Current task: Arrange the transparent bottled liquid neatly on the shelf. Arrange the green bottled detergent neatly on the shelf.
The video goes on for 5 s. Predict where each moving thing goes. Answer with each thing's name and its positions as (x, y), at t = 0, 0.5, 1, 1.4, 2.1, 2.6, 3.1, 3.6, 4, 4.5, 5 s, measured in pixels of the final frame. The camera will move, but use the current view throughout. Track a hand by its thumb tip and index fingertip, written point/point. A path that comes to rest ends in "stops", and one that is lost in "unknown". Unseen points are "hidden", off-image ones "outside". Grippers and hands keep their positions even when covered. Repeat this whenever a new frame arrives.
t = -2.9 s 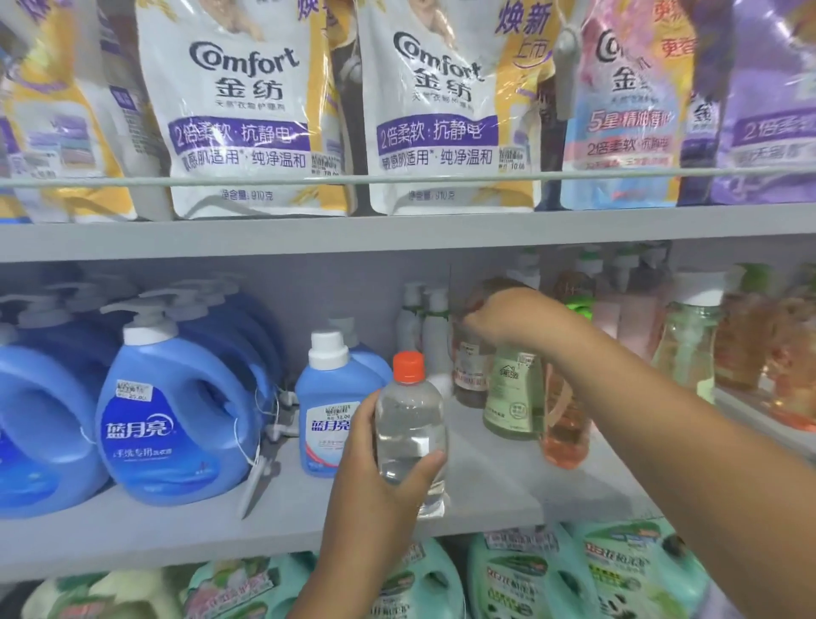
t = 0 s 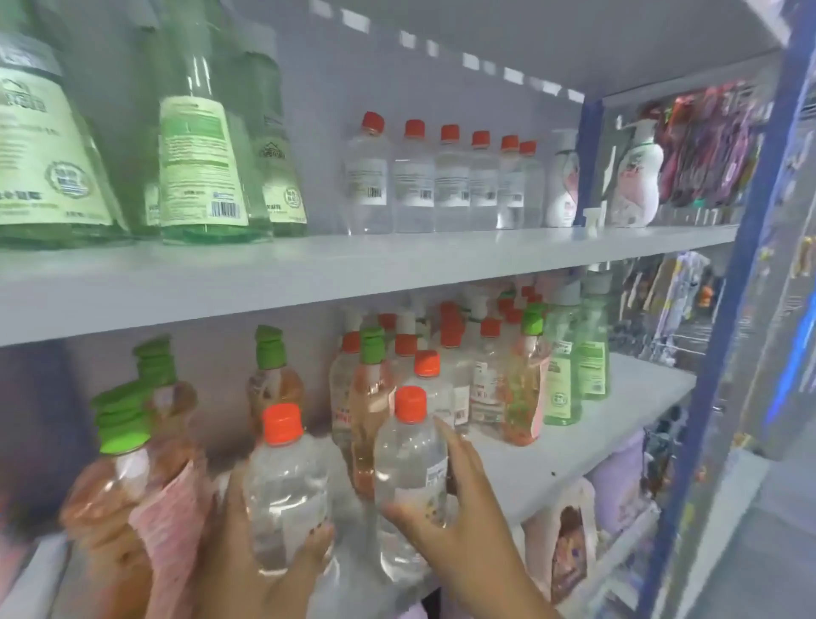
clear bottle with red cap: (288, 491) (300, 437) stops
clear bottle with red cap: (411, 482) (410, 426) stops
green pump detergent bottle: (560, 360) (560, 360) (560, 360) (561, 346) (737, 402) outside (139, 56) (63, 83) outside outside outside
green pump detergent bottle: (592, 342) (592, 342) (592, 342) (604, 345) (784, 365) (778, 56) (362, 105) (306, 125) (312, 128) (333, 137) (333, 137)
green pump detergent bottle: (204, 128) (204, 128) (204, 128) (204, 128) (204, 128) (204, 128) (204, 128) (204, 128) (204, 128) (204, 128) (177, 129)
right hand: (379, 515)/(423, 412) (476, 482)/(459, 431) (618, 369)/(618, 361) (600, 347)/(592, 336) (786, 391)/(753, 340) (792, 22)/(656, 52) (318, 95)/(332, 136) (286, 143)/(291, 151) (284, 137)/(292, 139) outside/(246, 46) (130, 18)/(196, 81)

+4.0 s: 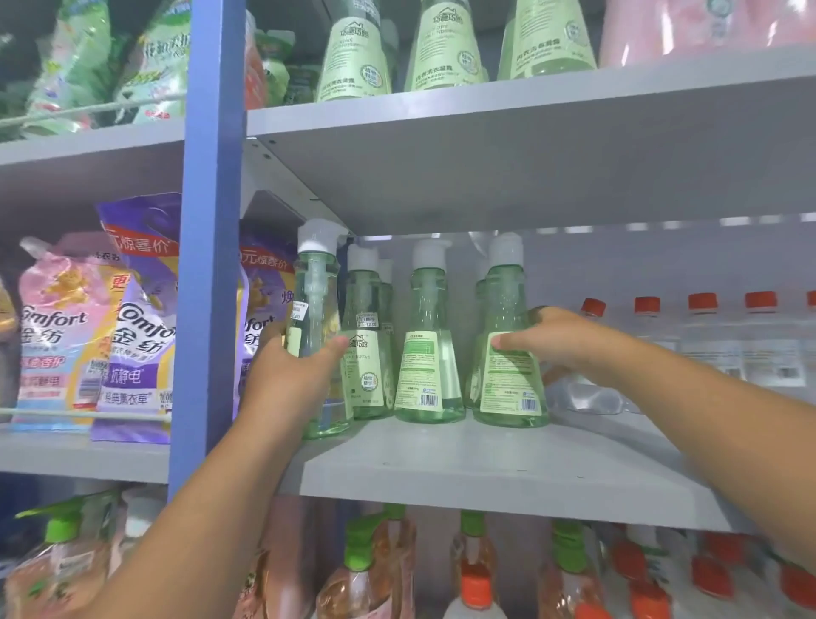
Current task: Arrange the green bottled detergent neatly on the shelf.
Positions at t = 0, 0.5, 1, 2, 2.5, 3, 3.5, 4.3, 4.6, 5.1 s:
green pump detergent bottle: (318, 338) (334, 340) (338, 342) (339, 341) (336, 341) (339, 336) (338, 340) (340, 338) (340, 335) (342, 323)
green pump detergent bottle: (509, 338) (525, 344) (525, 344) (527, 342) (498, 339) (498, 338) (497, 341) (494, 341) (493, 340) (498, 315)
left hand: (343, 327)/(277, 313) (356, 329)/(293, 315) (335, 343)/(308, 317) (375, 352)/(326, 340) (369, 380)/(317, 344) (367, 384)/(326, 354) (356, 385)/(318, 358) (365, 386)/(322, 363) (363, 385)/(320, 360) (427, 351)/(405, 311)
right hand: (492, 342)/(503, 339) (432, 277)/(465, 296) (408, 296)/(444, 309) (511, 262)/(550, 266) (487, 322)/(510, 324) (470, 321)/(491, 325) (475, 330)/(486, 327) (473, 389)/(485, 372) (471, 385)/(476, 369) (581, 361)/(593, 360)

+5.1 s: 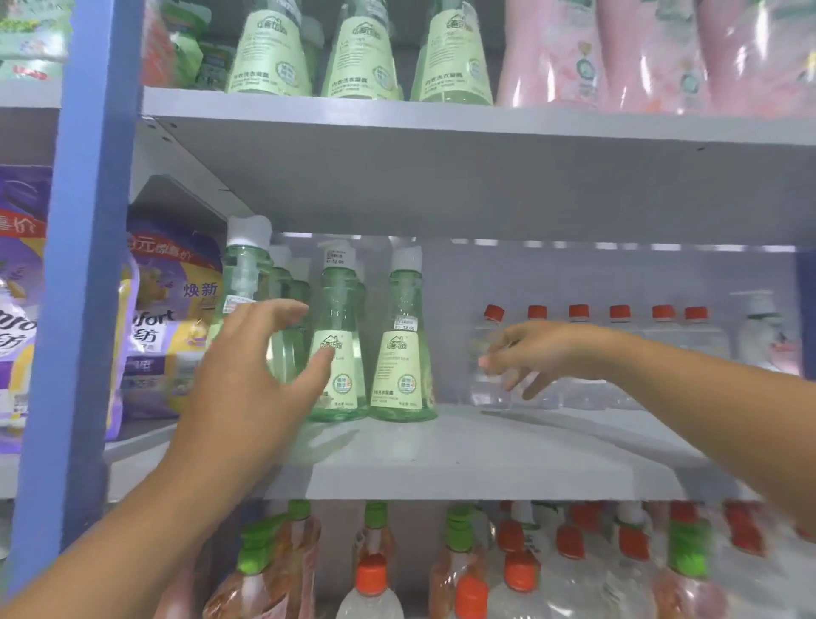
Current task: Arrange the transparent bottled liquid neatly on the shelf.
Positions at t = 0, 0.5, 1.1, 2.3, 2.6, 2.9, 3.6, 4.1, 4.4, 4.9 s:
clear bottle with crooked red cap: (491, 357) (491, 357) (496, 361) (508, 361) (511, 360) (527, 375) stops
clear bottle with red cap: (538, 357) (538, 357) (528, 363) (511, 368) (506, 367) (486, 370) stops
clear bottle with red cap: (580, 357) (580, 357) (580, 357) (580, 357) (580, 357) (580, 357) (569, 365) (557, 365) (547, 365) (537, 365)
clear bottle with red cap: (621, 357) (621, 357) (621, 357) (621, 357) (621, 357) (621, 357) (620, 365) (611, 366) (601, 366) (589, 365)
left hand: (332, 350)/(312, 310) (522, 308)/(489, 299) (495, 317)/(484, 323) (505, 315)/(484, 321) (508, 307)/(470, 309) (596, 298)/(574, 305) (599, 307)/(567, 311) (592, 313)/(566, 318) (584, 316)/(570, 318) (589, 312)/(563, 312)
right hand: (479, 361)/(491, 360) (575, 298)/(574, 307) (530, 313)/(547, 319) (527, 313)/(538, 321) (535, 300)/(545, 309) (636, 290)/(642, 299) (607, 309)/(641, 317) (608, 311)/(648, 318) (615, 311)/(626, 322) (611, 308)/(619, 320)

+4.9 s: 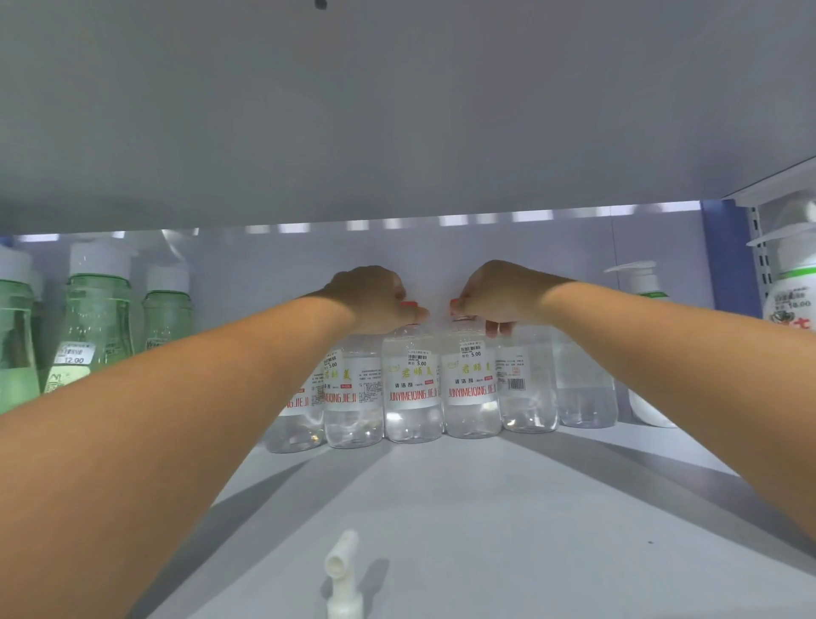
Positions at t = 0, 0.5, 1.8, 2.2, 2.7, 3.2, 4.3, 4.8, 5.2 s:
clear bottle with red cap: (412, 376) (411, 375) (465, 380) stops
clear bottle with red cap: (471, 373) (468, 371) (478, 371) (478, 371) (478, 371) (478, 371) (501, 371) stops
clear bottle with red cap: (527, 373) (527, 373) (527, 373) (527, 373) (542, 366) (541, 368) hidden hidden hidden
left hand: (422, 310)/(400, 312) (415, 311)/(401, 315) (450, 272)/(441, 271) (505, 292)/(509, 296) (518, 301)/(506, 313) (523, 303)/(511, 315) (527, 304)/(501, 311) (526, 308)/(516, 301) (525, 309)/(512, 301)
right hand: (452, 301)/(471, 316) (448, 303)/(473, 319) (550, 269)/(563, 279) (559, 296)/(585, 300) (567, 297)/(568, 307) (565, 295)/(569, 306) (557, 299)/(568, 308) (565, 301)/(565, 307) (570, 300)/(563, 305)

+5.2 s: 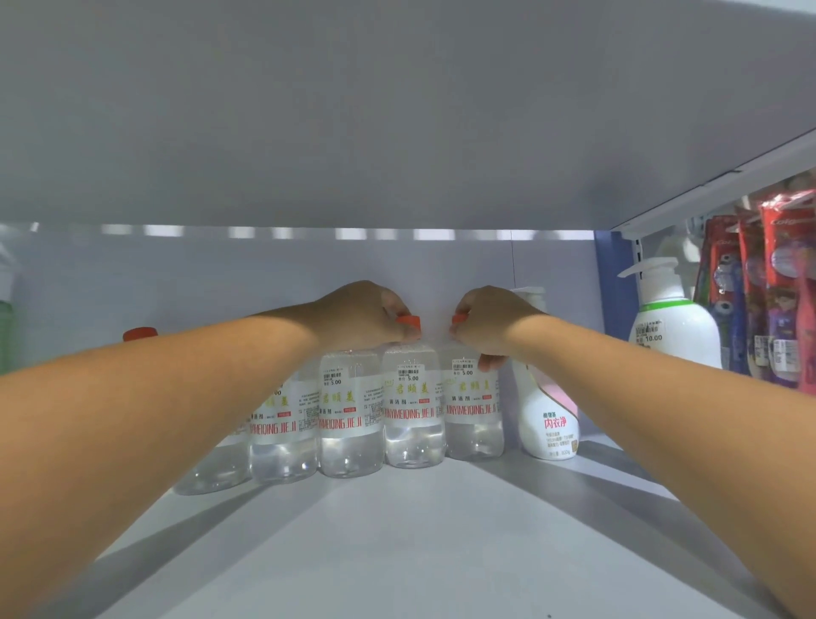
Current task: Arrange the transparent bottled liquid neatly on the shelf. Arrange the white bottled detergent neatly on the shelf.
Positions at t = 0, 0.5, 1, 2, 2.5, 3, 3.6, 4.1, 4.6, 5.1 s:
clear bottle with crooked red cap: (217, 462) (217, 462) (217, 462) (217, 462) (217, 462) (217, 462) (217, 462) (217, 462) (133, 418) (133, 413)
clear bottle with red cap: (283, 421) (283, 421) (283, 421) (283, 421) (283, 421) (283, 421) (283, 421) (217, 415) (210, 402) (210, 402)
clear bottle with red cap: (349, 408) (349, 408) (349, 408) (349, 408) (349, 408) (349, 408) (349, 408) (286, 407) (283, 395) (283, 395)
clear bottle with red cap: (412, 396) hidden hidden (242, 426) (242, 426) (242, 426) (242, 426) (242, 426) (308, 410) (335, 400)
white and pink pump bottle: (546, 393) (546, 393) (550, 379) outside hidden outside stops
white and pink pump bottle: (673, 332) (673, 332) (681, 379) (348, 412) outside outside stops
left hand: (418, 331)/(409, 322) (558, 304)/(510, 304) (587, 350)/(559, 356) outside unknown
right hand: (463, 323)/(459, 328) (682, 292)/(706, 261) (679, 375)/(679, 374) (237, 481)/(315, 426) unknown

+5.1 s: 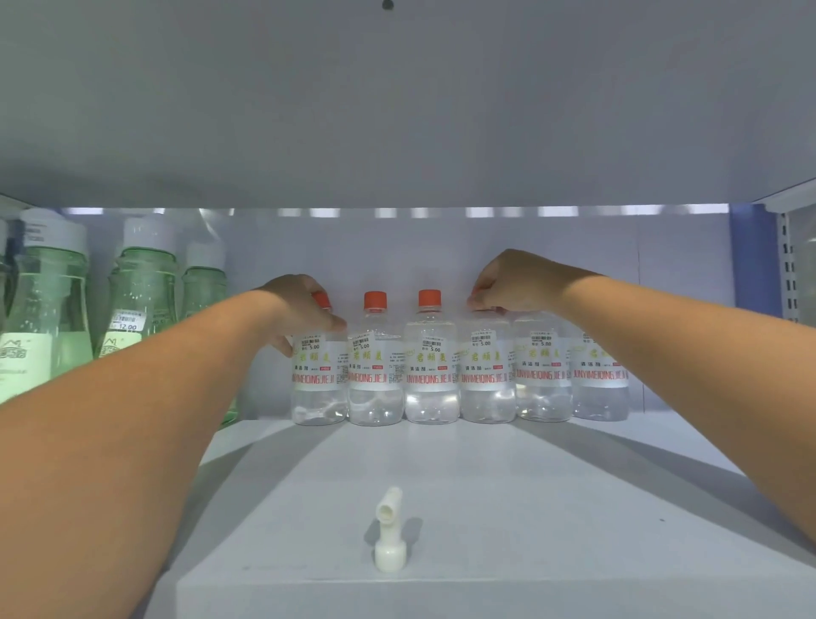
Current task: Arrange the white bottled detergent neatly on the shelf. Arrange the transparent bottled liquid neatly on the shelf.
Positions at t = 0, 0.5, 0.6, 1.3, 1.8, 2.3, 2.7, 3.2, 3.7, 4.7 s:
left hand: (343, 327)/(328, 302) (356, 293)/(295, 290) (358, 284)/(300, 276) outside outside outside outside outside (640, 618)/(593, 581) outside
right hand: (470, 299)/(485, 311) (508, 298)/(517, 277) (611, 338)/(589, 306) outside outside outside outside outside outside/(638, 559) outside

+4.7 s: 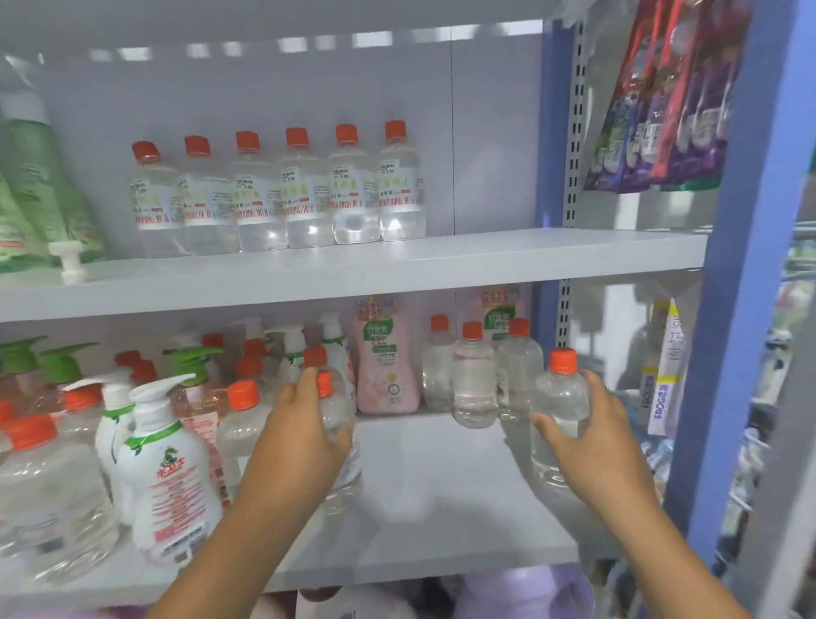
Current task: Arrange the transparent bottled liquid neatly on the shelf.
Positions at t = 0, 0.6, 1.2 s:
clear bottle with red cap: (560, 419) (557, 413) (505, 407)
pink bottle with green label: (384, 357) (383, 351) (412, 390)
left hand: (348, 419)/(323, 369) (419, 367)/(358, 354) (450, 407)/(384, 392)
right hand: (533, 412)/(578, 368) (534, 412)/(575, 369) (488, 412)/(511, 364)

